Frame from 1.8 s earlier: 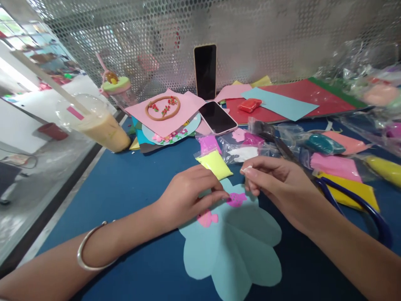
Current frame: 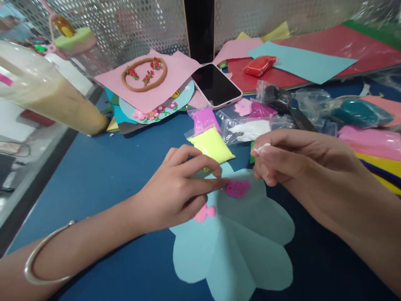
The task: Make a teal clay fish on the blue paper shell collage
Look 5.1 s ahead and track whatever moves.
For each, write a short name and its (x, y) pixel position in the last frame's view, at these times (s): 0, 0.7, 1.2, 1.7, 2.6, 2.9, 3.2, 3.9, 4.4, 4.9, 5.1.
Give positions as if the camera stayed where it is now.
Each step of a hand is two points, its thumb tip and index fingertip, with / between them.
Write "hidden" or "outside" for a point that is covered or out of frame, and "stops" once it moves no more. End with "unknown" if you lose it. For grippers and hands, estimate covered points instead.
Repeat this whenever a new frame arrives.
left hand: (203, 184)/(229, 187) (212, 189)/(231, 183) (206, 187)/(230, 182) (206, 187)/(230, 182) (207, 189)/(225, 177) (207, 190)/(221, 182) (208, 192)/(223, 184) (211, 192)/(224, 185) stops

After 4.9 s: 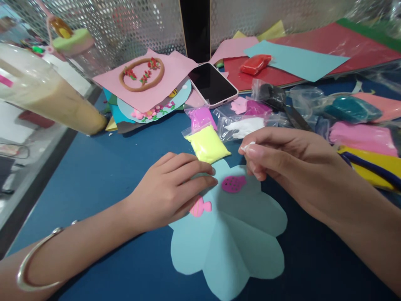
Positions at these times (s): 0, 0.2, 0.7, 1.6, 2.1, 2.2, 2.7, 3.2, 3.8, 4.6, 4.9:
small white clay piece: (249, 146) (249, 147) (248, 147) (248, 147) (247, 146) (247, 146) (241, 153) (220, 169) (210, 172) (210, 175) (211, 170)
left hand: (207, 190)/(219, 184) (207, 189)/(218, 183) (209, 191)/(222, 182) (207, 190)/(222, 184) (212, 185)/(221, 184) (212, 184)/(221, 183) (211, 177)/(221, 173) (215, 177)/(219, 174) (196, 177)/(206, 181) (195, 180)/(204, 182) (198, 177)/(204, 179)
right hand: (242, 150)/(244, 159) (243, 151)/(245, 158) (242, 152)/(243, 158) (241, 152)/(243, 159) (239, 149)/(243, 160) (239, 149)/(243, 160) (235, 158)/(233, 163) (216, 181)/(215, 179) (209, 179)/(211, 177) (208, 177)/(212, 176) (210, 173)/(214, 173)

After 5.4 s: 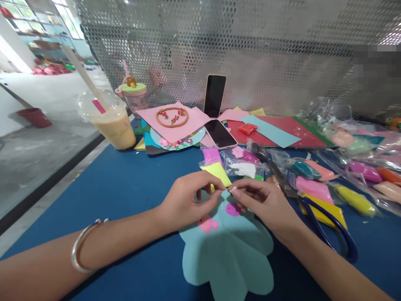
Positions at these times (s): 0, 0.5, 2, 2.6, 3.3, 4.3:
left hand: (217, 193)/(224, 192) (219, 191)/(226, 192) (215, 192)/(219, 193) (217, 185)/(218, 196) (223, 190)/(219, 191) (226, 192)/(222, 193)

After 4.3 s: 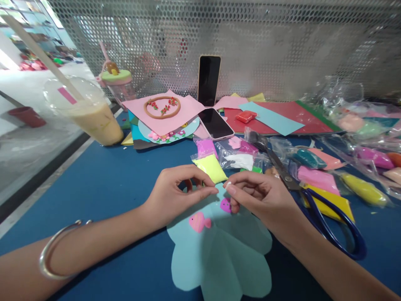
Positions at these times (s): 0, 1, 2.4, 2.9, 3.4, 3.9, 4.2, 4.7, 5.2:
small white clay piece: (227, 185) (221, 190) (222, 194) (222, 191) (223, 191) (224, 190) (222, 190) (224, 189) (227, 183)
left hand: (217, 189)/(213, 191) (217, 190)/(221, 189) (220, 199)/(222, 196) (217, 194)/(221, 196) (216, 194)/(224, 197) (207, 193)/(215, 197) (214, 194)/(219, 193) (209, 191)/(215, 196) (212, 194)/(217, 193)
right hand: (223, 187)/(224, 189) (218, 193)/(216, 193) (221, 199)/(222, 199) (219, 195)/(219, 195) (221, 197)/(222, 200) (220, 194)/(223, 198) (220, 193)/(221, 197) (220, 192)/(222, 195) (223, 186)/(221, 185)

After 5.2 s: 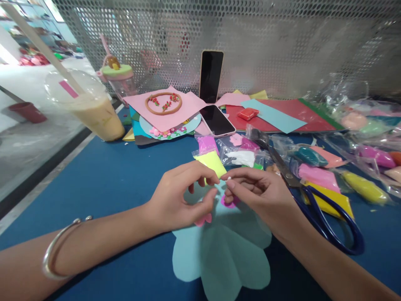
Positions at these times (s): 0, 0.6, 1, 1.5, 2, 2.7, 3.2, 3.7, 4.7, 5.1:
small white clay piece: (228, 179) (230, 178) (232, 178) (231, 179) (237, 174) stops
left hand: (213, 189)/(218, 188) (211, 182)/(219, 185) (214, 184)/(214, 188) (214, 186)/(222, 188) (215, 189)/(220, 193) (217, 191)/(223, 193) (204, 190)/(224, 194) stops
right hand: (224, 182)/(222, 181) (227, 180)/(226, 175) (228, 181)/(226, 176) (230, 180)/(228, 178) (236, 176)/(229, 174) stops

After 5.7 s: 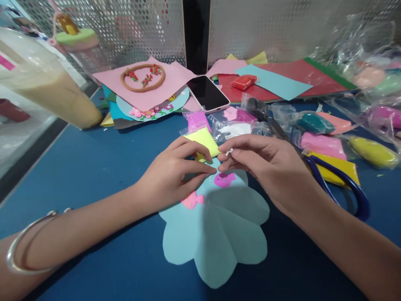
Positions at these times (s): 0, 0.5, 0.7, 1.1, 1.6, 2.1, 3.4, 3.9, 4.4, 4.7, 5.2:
left hand: (209, 171)/(217, 174) (206, 171)/(217, 173) (204, 170)/(216, 174) (207, 172)/(215, 174) (207, 172)/(215, 172) (207, 172)/(211, 173) (199, 170)/(211, 176) stops

